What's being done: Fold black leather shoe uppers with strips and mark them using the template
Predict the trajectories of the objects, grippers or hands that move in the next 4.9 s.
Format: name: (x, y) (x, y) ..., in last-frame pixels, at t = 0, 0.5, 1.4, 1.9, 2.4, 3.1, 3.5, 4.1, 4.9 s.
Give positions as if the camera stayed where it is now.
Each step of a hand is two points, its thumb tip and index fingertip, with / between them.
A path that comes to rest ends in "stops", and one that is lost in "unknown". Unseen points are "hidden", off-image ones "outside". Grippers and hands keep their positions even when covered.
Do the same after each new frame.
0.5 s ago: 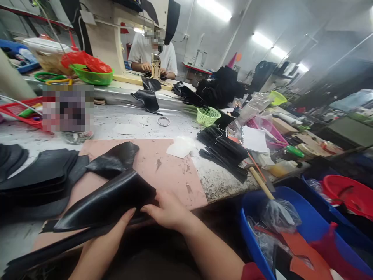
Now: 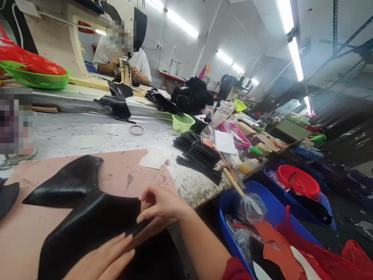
translucent white marking pen: hidden (170, 177) (146, 235) (142, 236) (141, 238) (142, 238) (142, 237) (142, 238) (157, 214)
right hand: (139, 217)/(146, 199) (167, 185)/(169, 181) (131, 237)/(123, 245) (127, 237)/(121, 245) (127, 238)/(123, 247) (126, 237)/(122, 246) (127, 236)/(123, 245) (128, 235)/(124, 243) (147, 216)/(152, 207)

